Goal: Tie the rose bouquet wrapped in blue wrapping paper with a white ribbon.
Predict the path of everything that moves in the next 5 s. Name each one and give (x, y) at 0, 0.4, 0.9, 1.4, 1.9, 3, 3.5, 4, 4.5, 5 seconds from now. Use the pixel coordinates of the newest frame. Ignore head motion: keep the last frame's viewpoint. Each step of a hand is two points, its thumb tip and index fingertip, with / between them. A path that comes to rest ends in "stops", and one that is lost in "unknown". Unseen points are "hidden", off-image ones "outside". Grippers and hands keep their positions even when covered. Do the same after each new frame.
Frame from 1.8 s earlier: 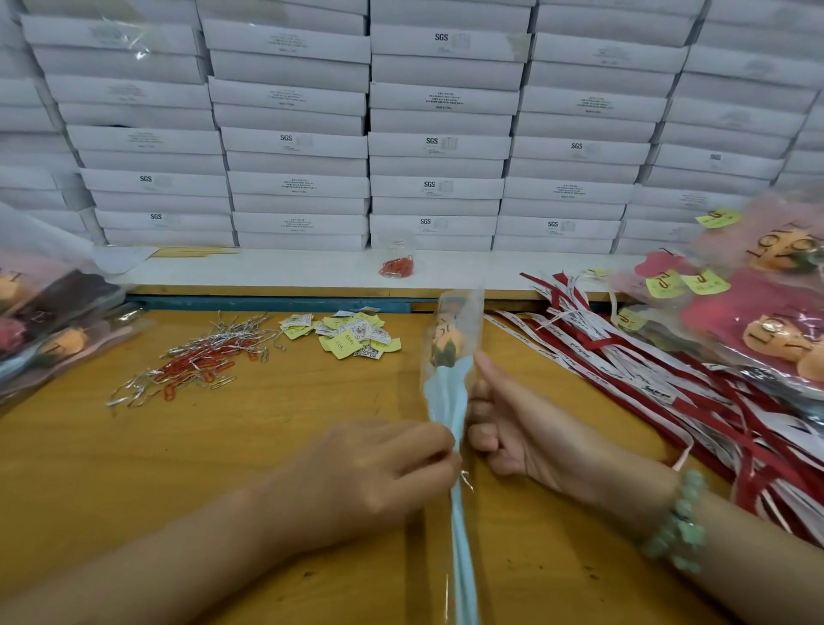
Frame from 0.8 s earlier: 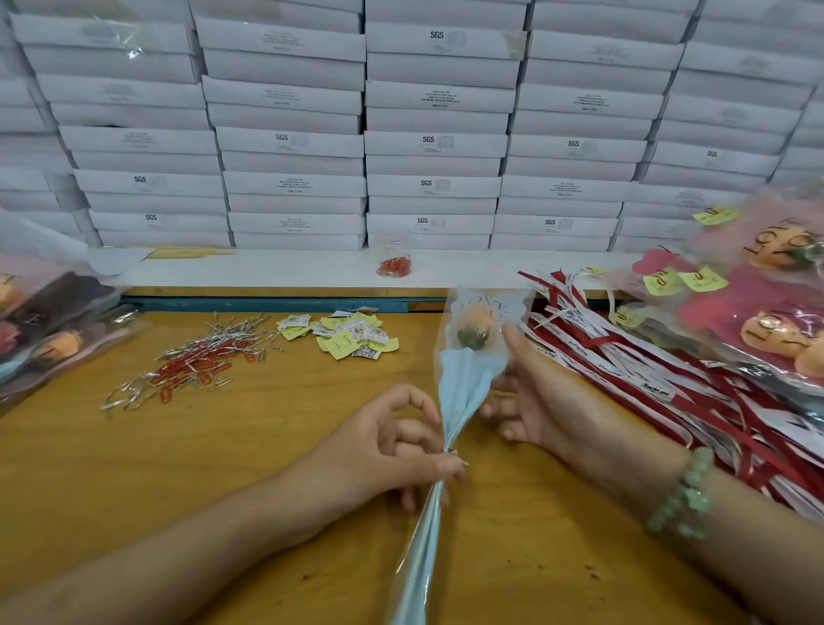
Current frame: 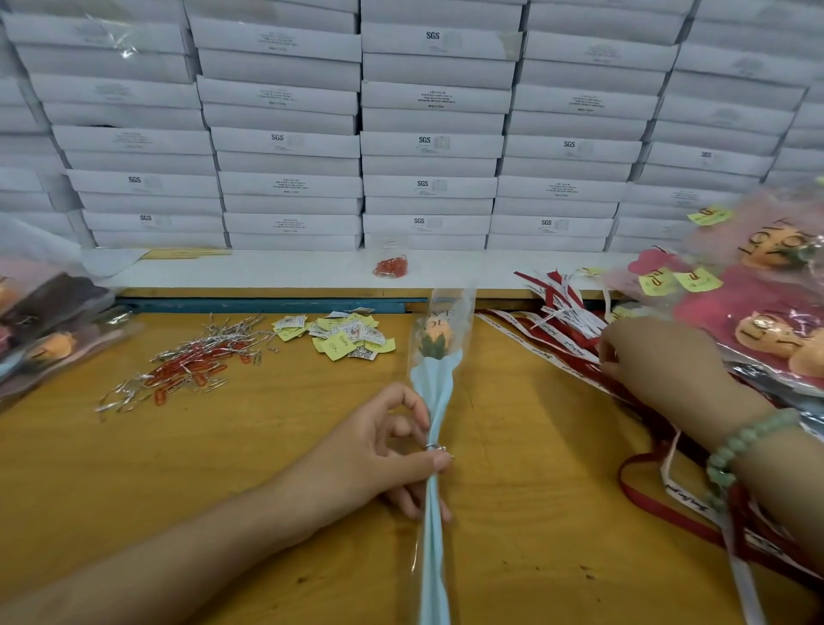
rose bouquet in blue wrapping paper: (434, 432) (437, 432) (436, 431) (439, 431) (447, 438) (360, 481) stops
white printed ribbon: (669, 470) (646, 424) (667, 408) (485, 431) (502, 459) (472, 463) (466, 450) (468, 448) (436, 431) (430, 388)
left hand: (450, 456)/(425, 425) (454, 461)/(430, 426) (454, 461)/(430, 428) (454, 464)/(429, 423) (436, 440)/(449, 427) (404, 432)/(395, 434) (399, 377)/(358, 406) (355, 299)/(426, 294) (419, 396)/(462, 327) (443, 398)/(469, 405)
right hand: (613, 346)/(610, 355) (586, 312)/(593, 322) (598, 282)/(599, 305) (470, 445)/(492, 486) (446, 450)/(459, 486) (492, 469)/(511, 494) (520, 410)/(535, 439) (556, 324)/(563, 380) (587, 262)/(555, 338) (477, 355)/(447, 305)

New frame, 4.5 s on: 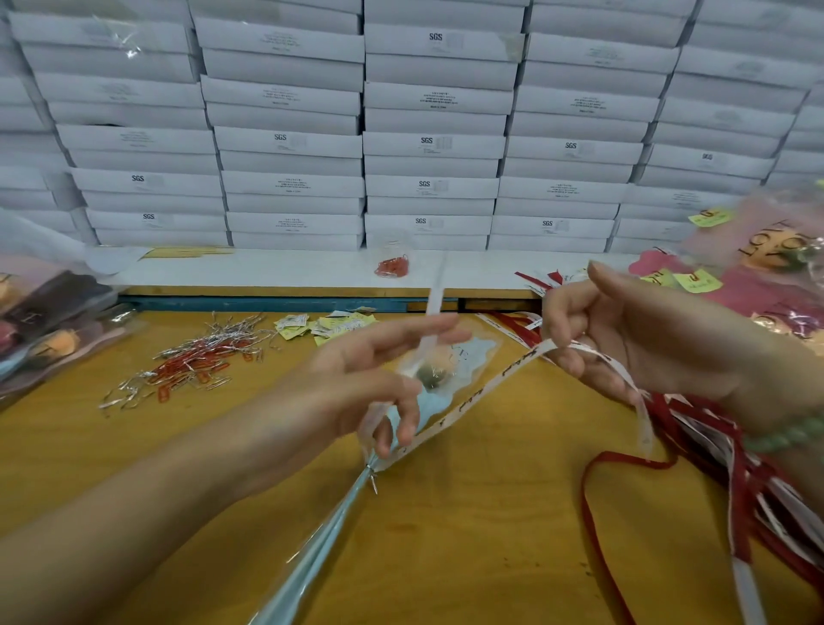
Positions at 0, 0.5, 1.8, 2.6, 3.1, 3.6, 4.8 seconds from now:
white printed ribbon: (438, 428) (432, 386) (427, 446) (435, 417) (431, 411) (429, 419) (434, 437)
left hand: (421, 393)/(464, 326) (445, 396)/(471, 403) (434, 417)/(441, 402) (445, 434)/(441, 414) (431, 416)/(421, 398) (424, 431)/(415, 409) (384, 372)/(361, 404)
right hand: (588, 262)/(556, 337) (479, 353)/(449, 304) (449, 447)/(447, 439) (438, 425)/(442, 405) (429, 424)/(435, 381) (466, 376)/(464, 361) (500, 437)/(518, 459)

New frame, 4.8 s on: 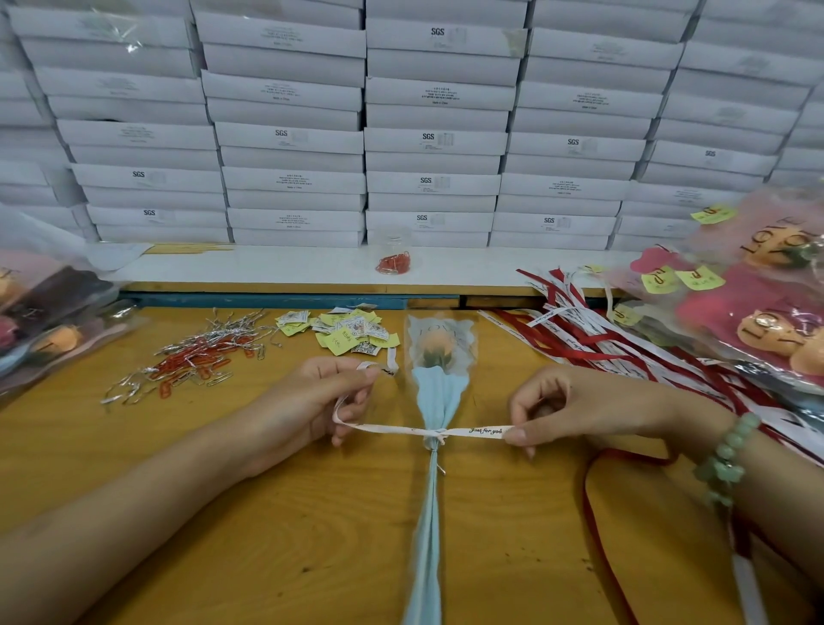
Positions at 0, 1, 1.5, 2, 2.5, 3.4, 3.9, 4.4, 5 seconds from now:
white printed ribbon: (435, 433) (450, 441) (435, 426) (438, 442) (441, 427) (413, 407) (424, 426) (421, 413) (420, 415)
left hand: (385, 368)/(363, 401) (444, 480)/(426, 463) (372, 430)/(359, 445) (390, 442)/(370, 459) (421, 399)/(446, 416) (448, 427)/(460, 440) (433, 399)/(456, 435) (422, 403)/(424, 402) (428, 416)/(430, 404)
right hand: (501, 434)/(520, 455) (487, 355)/(499, 390) (511, 412)/(539, 432) (497, 428)/(526, 437) (464, 439)/(473, 441) (440, 388)/(424, 395) (434, 411)/(439, 414) (432, 395)/(437, 403) (419, 430)/(432, 391)

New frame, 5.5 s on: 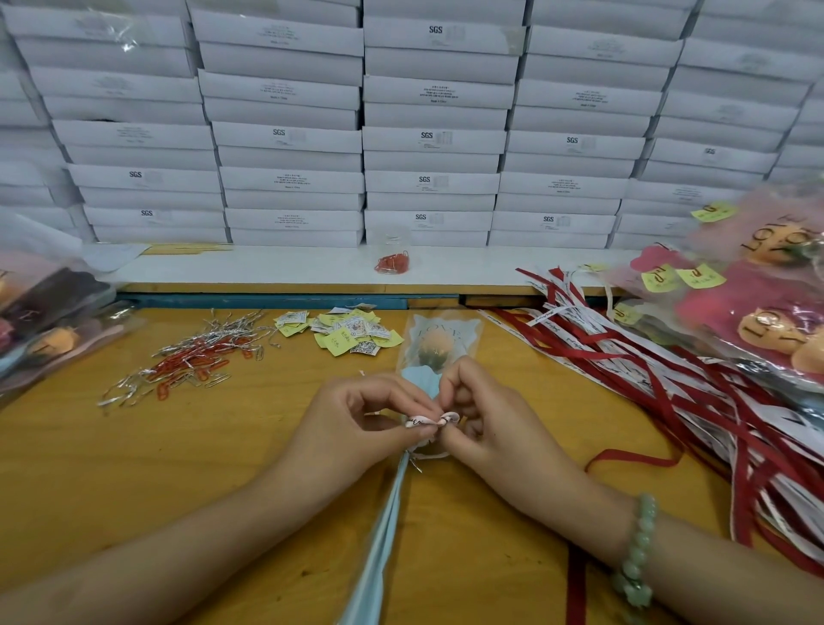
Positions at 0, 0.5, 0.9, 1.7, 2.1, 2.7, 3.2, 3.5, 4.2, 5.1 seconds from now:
rose bouquet in blue wrapping paper: (404, 461) (404, 461) (404, 461) (404, 461) (404, 461) (404, 461) (404, 461) (404, 461) (404, 461) (458, 471)
white printed ribbon: (430, 421) (432, 428) (432, 425) (433, 432) (432, 423) (433, 428) (435, 434) (436, 429) (244, 604) (244, 604)
left hand: (434, 433)/(435, 425) (438, 434)/(445, 426) (422, 431)/(429, 429) (428, 439)/(432, 435) (424, 442)/(430, 438) (418, 447)/(426, 448) (415, 456)/(413, 450) (391, 454)/(389, 445) (361, 345)/(372, 346) (332, 372)/(348, 344)
right hand: (431, 421)/(439, 408) (429, 434)/(415, 431) (424, 427)/(426, 425) (429, 429)/(428, 431) (427, 427)/(422, 423) (436, 409)/(436, 417) (458, 415)/(455, 422) (471, 411)/(473, 420) (499, 354)/(489, 353) (479, 371)/(467, 428)

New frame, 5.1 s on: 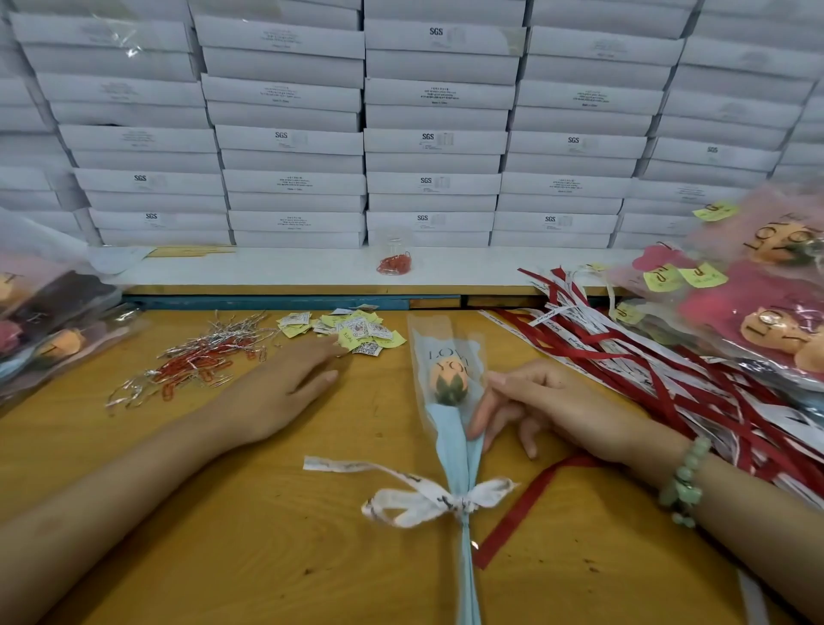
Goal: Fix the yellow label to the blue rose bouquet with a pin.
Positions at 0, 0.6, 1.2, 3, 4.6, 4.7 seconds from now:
rose bouquet in blue wrapping paper: (458, 470) (418, 523) (421, 518) (410, 518) stops
yellow paper label: hidden hidden (368, 347) (410, 377) stops
left hand: (335, 373)/(350, 345) (341, 376)/(345, 343) (352, 382)/(373, 354) (223, 341)/(228, 339) unknown
right hand: (480, 371)/(468, 428) (462, 438)/(450, 512) (475, 358)/(478, 386) (421, 357)/(427, 366) (418, 362)/(426, 371) (415, 365)/(425, 371)

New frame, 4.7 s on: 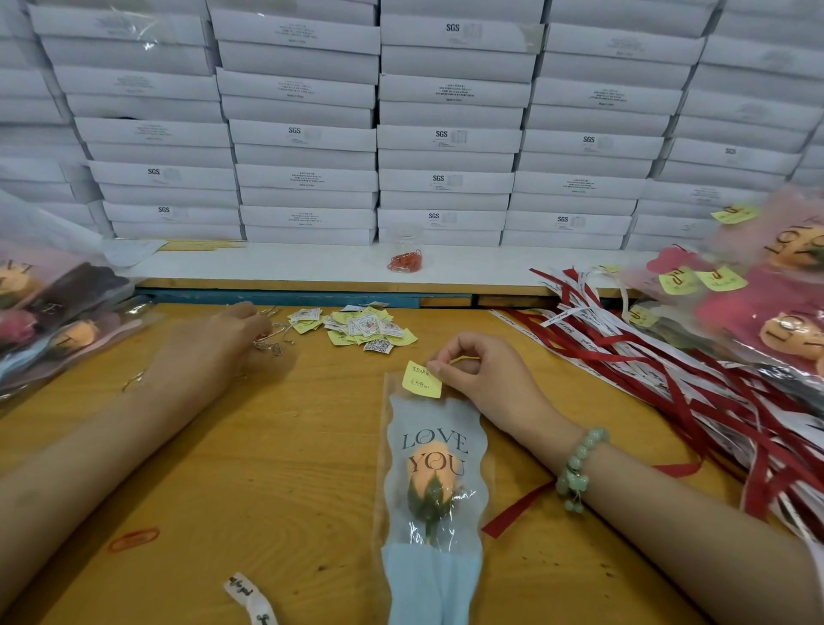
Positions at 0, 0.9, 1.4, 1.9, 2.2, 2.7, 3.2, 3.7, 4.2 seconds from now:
rose bouquet in blue wrapping paper: (433, 515) (433, 515) (433, 515) (433, 515) (411, 519) (407, 517) stops
yellow paper label: (421, 380) (417, 387) (413, 396) (405, 400) (406, 388) (402, 389) stops
red paper clip: hidden (376, 354) (414, 387) (407, 378) (422, 352) (429, 355) (420, 363) (414, 366) (408, 370)
left hand: (242, 344)/(255, 339) (373, 355)/(379, 338) (408, 387)/(420, 372) (401, 385)/(408, 371) (399, 387)/(406, 366) (402, 377)/(410, 364) (407, 380)/(410, 370) (404, 379)/(403, 370) (401, 377)/(399, 368)
right hand: (427, 364)/(437, 370) (419, 372)/(424, 366) (417, 374)/(421, 363) (397, 388)/(408, 364) (423, 358)/(410, 346) (434, 346)/(429, 341) (419, 362)/(423, 345) (415, 357)/(415, 349) (410, 361)/(412, 357)

